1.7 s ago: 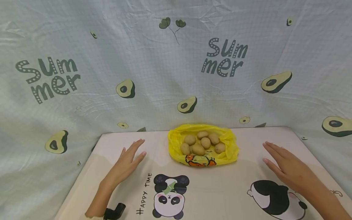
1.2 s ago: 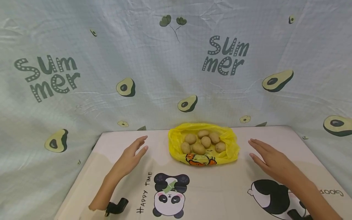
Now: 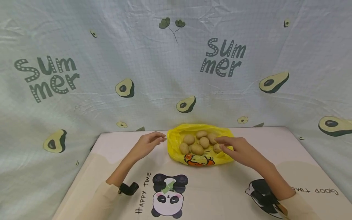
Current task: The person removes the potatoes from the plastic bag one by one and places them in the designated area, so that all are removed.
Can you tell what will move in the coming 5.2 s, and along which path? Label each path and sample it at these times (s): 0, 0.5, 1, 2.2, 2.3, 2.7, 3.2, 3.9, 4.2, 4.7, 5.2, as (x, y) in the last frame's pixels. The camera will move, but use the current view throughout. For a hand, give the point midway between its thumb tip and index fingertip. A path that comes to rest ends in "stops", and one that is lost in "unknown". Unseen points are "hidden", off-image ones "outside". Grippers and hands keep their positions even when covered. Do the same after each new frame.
left hand: (162, 138) (164, 137) (170, 138) (171, 140) stops
right hand: (214, 144) (206, 140) (203, 137) (193, 146) (193, 146) (193, 147) (194, 149) (193, 151) stops

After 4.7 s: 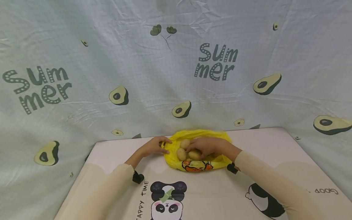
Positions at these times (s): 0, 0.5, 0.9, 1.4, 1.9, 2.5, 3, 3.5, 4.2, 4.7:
oval yellow-brown potato: (195, 155) (194, 156) (194, 154) (194, 150) (199, 150) (204, 152) (208, 152) (214, 150) (224, 145) (232, 141)
right hand: (190, 157) (189, 157) (189, 156) (189, 154) (190, 156) (197, 155) (201, 155) (206, 153) (215, 147) (224, 142)

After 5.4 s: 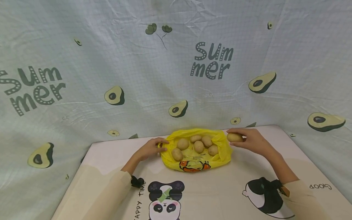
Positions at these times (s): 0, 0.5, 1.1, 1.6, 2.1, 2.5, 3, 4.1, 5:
oval yellow-brown potato: (235, 137) (238, 133) (239, 132) (238, 132) (237, 131) (236, 130) (237, 132) (240, 133) (240, 133)
right hand: (227, 138) (231, 135) (232, 133) (230, 133) (230, 132) (229, 131) (229, 132) (220, 126) (199, 137)

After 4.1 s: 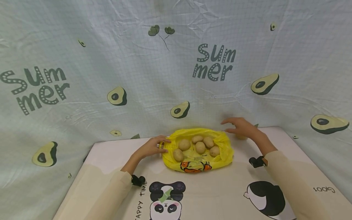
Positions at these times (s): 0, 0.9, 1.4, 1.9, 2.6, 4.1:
right hand: (221, 128) (201, 138) (195, 144) (189, 151) (181, 157) (176, 161)

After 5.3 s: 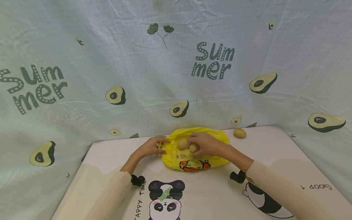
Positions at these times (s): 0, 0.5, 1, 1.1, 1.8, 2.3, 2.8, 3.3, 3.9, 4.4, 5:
small yellow-brown potato: (194, 148) (201, 147) (207, 145) (207, 144) (212, 141) (219, 137) (221, 139) (224, 139) (228, 138) (231, 137) (236, 137)
right hand: (188, 153) (195, 151) (201, 147) (201, 146) (205, 144) (210, 139) (213, 141) (217, 141) (222, 140) (225, 139) (229, 138)

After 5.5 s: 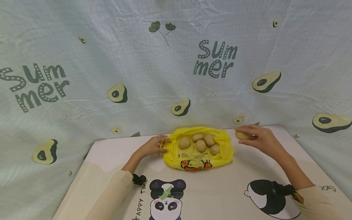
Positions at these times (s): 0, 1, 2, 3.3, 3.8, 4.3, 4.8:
small yellow-brown potato: (243, 135) (250, 132) (257, 128) (259, 130) (258, 132) (255, 131) (253, 132)
right hand: (236, 137) (241, 134) (249, 129) (251, 132) (251, 133) (248, 132) (247, 132)

